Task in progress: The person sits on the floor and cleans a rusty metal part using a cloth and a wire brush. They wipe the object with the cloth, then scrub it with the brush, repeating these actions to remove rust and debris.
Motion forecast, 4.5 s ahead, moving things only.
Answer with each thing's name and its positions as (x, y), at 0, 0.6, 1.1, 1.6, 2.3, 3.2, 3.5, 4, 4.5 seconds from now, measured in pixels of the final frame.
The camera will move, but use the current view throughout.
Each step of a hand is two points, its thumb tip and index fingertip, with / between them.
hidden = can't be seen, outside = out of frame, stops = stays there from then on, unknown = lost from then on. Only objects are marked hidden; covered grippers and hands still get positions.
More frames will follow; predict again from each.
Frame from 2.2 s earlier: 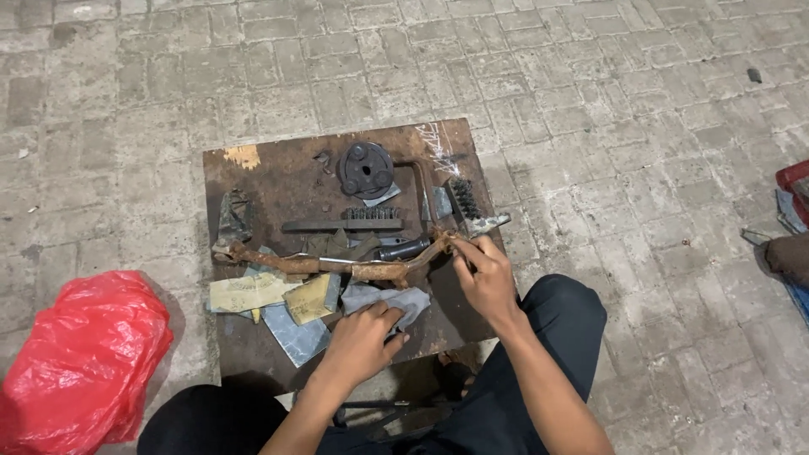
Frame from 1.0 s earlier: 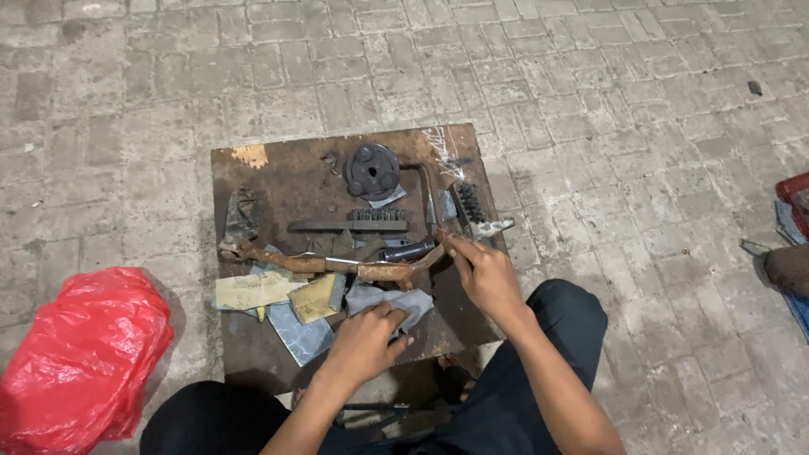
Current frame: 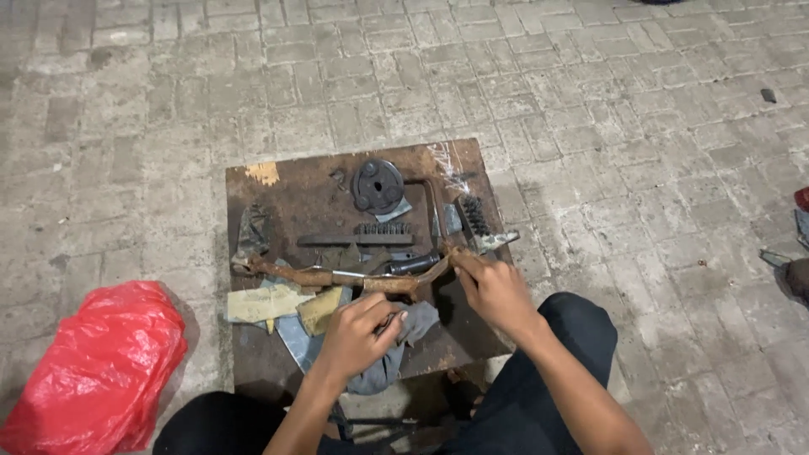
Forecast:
long bent rusty metal part: (372, 283) (365, 287) (365, 278) (370, 306) (367, 292) stops
left hand: (398, 315)/(398, 315) (411, 305)/(401, 266) (407, 295)/(396, 269) (402, 323)/(388, 289) (405, 310)/(380, 278) stops
right hand: (465, 273)/(458, 254) (459, 274)/(448, 260) (452, 269)/(444, 257) (458, 299)/(451, 286) (459, 282)/(449, 271) (458, 277)/(462, 274) (460, 276)/(457, 267) stops

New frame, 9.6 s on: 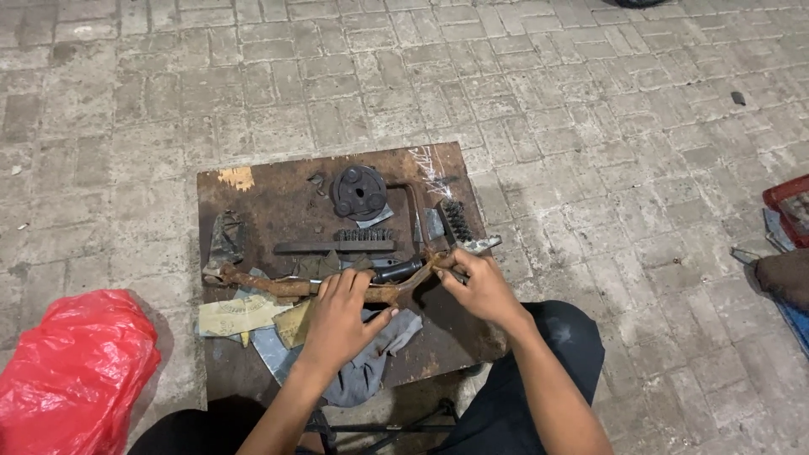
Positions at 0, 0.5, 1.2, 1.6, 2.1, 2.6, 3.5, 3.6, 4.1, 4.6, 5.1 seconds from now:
right hand: (446, 276)/(443, 272) (447, 275)/(442, 273) (452, 276)/(445, 272) (462, 272)/(453, 270) (463, 269)/(457, 267) (460, 274)/(457, 271) (454, 271)/(453, 271) (445, 278)/(443, 276) (457, 268)/(455, 268) (446, 275)/(443, 275) (458, 268)/(457, 267)

